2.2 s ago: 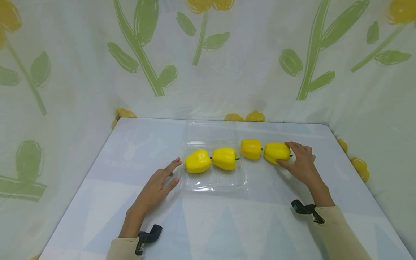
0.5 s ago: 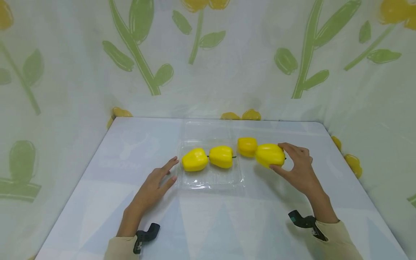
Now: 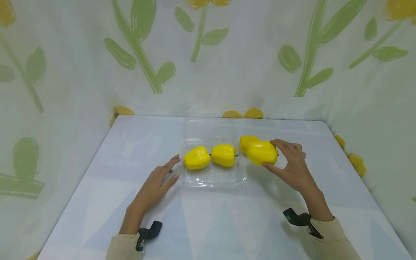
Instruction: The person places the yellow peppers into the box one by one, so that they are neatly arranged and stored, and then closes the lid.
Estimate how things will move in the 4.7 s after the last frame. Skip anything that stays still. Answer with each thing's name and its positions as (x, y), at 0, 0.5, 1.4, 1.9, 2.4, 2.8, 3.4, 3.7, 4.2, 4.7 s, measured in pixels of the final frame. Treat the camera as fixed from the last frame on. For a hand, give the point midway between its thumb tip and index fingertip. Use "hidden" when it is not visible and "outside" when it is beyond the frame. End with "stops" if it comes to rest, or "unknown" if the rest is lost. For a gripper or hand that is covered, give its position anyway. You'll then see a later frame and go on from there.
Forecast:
yellow bell pepper: (262, 152) (252, 154) (222, 161) (210, 165) (203, 168) (201, 169) stops
right hand: (267, 155) (256, 157) (224, 163) (213, 166) (205, 169) (202, 169) (201, 171) stops

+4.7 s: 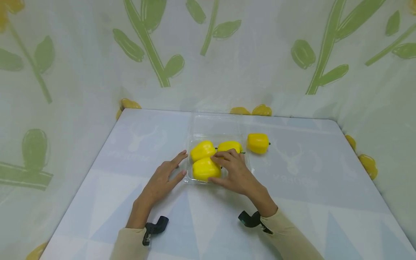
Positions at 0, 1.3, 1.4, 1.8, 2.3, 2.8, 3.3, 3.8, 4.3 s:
right hand: (209, 171) (224, 154) (228, 151) (241, 144) (255, 139) (260, 140) (261, 141) (262, 143) (265, 144)

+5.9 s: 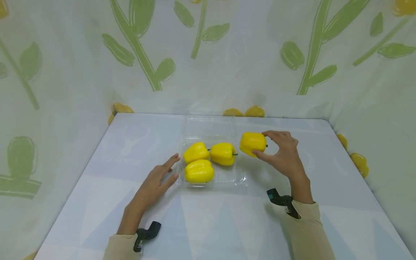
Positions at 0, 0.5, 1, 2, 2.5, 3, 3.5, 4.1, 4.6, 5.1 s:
yellow bell pepper: (253, 144) (245, 148) (235, 157) (225, 167) (225, 170) stops
right hand: (257, 144) (249, 149) (239, 157) (228, 167) (227, 170) (227, 170) (226, 173) (224, 164) (232, 152) (243, 139)

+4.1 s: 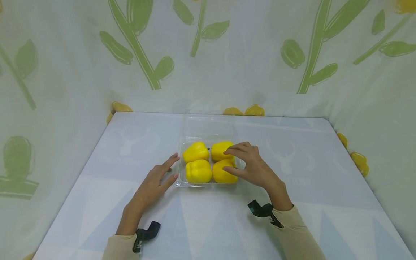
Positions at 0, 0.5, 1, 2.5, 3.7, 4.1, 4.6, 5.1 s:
right hand: (224, 164) (232, 152) (243, 138) (236, 132) (239, 135) (240, 136) (242, 137) (244, 139)

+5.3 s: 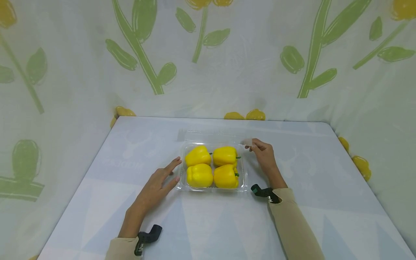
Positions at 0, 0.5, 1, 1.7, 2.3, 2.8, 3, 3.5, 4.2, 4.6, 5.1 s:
right hand: (246, 143) (246, 143) (243, 147) (242, 147) (243, 152) (243, 157) (244, 160) (244, 168) (246, 176) (245, 186) (244, 191)

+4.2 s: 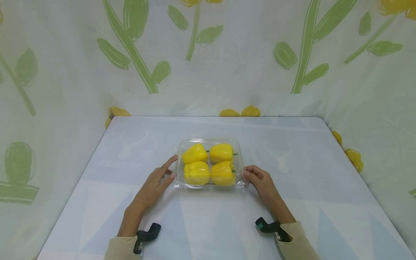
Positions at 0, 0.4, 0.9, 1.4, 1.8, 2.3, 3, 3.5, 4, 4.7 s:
left hand: (174, 167) (174, 167) (174, 167) (174, 167) (174, 167) (174, 167) (170, 167) (174, 181) (174, 187) (175, 188)
right hand: (242, 173) (242, 182) (240, 187) (241, 186) (240, 183) (242, 171) stops

